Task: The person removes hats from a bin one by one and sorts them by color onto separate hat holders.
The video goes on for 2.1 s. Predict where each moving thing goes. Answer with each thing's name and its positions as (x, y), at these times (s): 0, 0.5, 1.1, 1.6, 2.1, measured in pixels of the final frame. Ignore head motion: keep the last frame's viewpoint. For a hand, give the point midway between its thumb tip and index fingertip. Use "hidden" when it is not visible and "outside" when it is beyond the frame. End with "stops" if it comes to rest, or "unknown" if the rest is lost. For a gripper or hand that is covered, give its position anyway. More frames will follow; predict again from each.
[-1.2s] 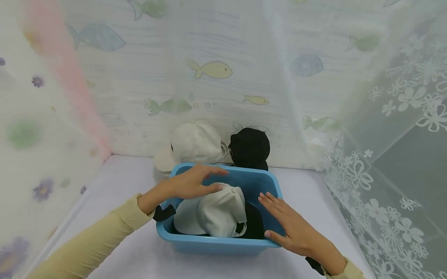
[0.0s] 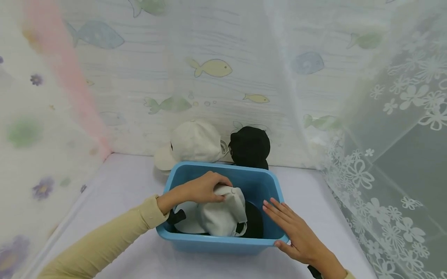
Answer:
white baseball cap: (217, 213) (216, 212) (215, 204) (214, 180) (205, 136)
left hand: (228, 194) (225, 192) (220, 178) (212, 151) (201, 103)

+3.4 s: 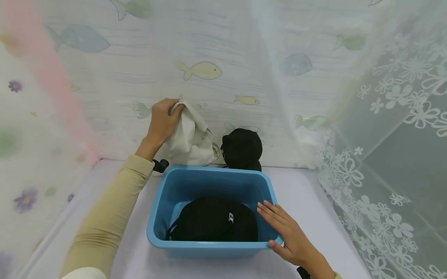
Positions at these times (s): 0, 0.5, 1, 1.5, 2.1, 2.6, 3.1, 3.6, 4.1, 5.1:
white baseball cap: (189, 136) (189, 140) (188, 141) (186, 141) (182, 141) (182, 141) (182, 142) (181, 141) (182, 141) (185, 145)
left hand: (182, 103) (187, 119) (184, 124) (182, 126) (150, 125) (138, 143) (139, 161) (142, 158) (150, 158) (148, 152)
right hand: (260, 223) (260, 223) (260, 222) (259, 222) (242, 195) (209, 141) (205, 137) (206, 129) (203, 132) (200, 144)

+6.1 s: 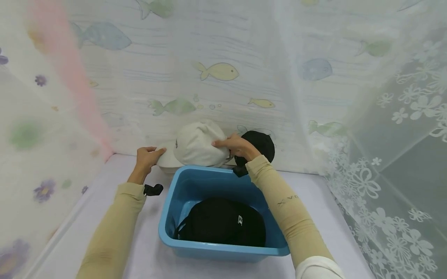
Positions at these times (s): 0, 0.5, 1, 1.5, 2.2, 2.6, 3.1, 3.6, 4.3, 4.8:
left hand: (158, 149) (160, 151) (163, 153) (161, 151) (162, 154) (160, 154) (163, 150) (157, 151) (167, 161) (177, 195)
right hand: (214, 144) (213, 147) (213, 147) (213, 149) (213, 150) (214, 151) (214, 151) (217, 151) (214, 166) (204, 205)

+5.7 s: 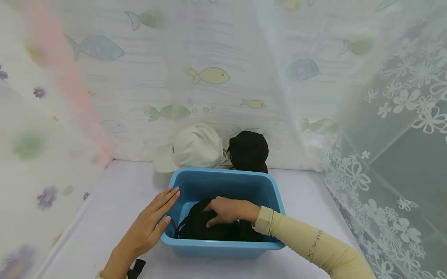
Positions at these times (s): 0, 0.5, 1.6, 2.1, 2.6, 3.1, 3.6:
black cap with small white logo: (219, 226) (219, 222) (224, 215) (225, 210) (227, 202) (245, 166) (263, 137)
right hand: (202, 220) (206, 218) (220, 203) (225, 193) (234, 179) (260, 144) (275, 113)

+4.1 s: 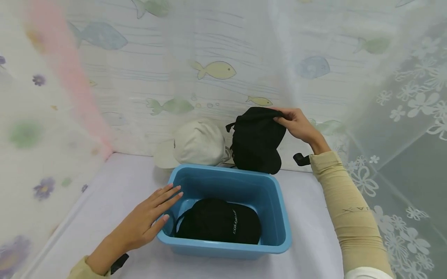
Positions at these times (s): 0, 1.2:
black cap with small white logo: (258, 138) (251, 151)
right hand: (269, 114) (254, 136)

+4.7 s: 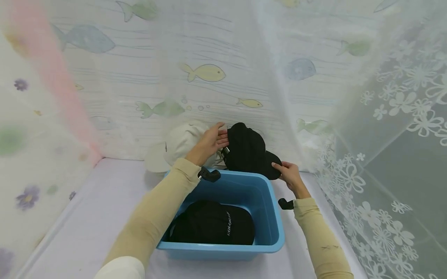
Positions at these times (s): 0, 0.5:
left hand: (226, 127) (230, 137)

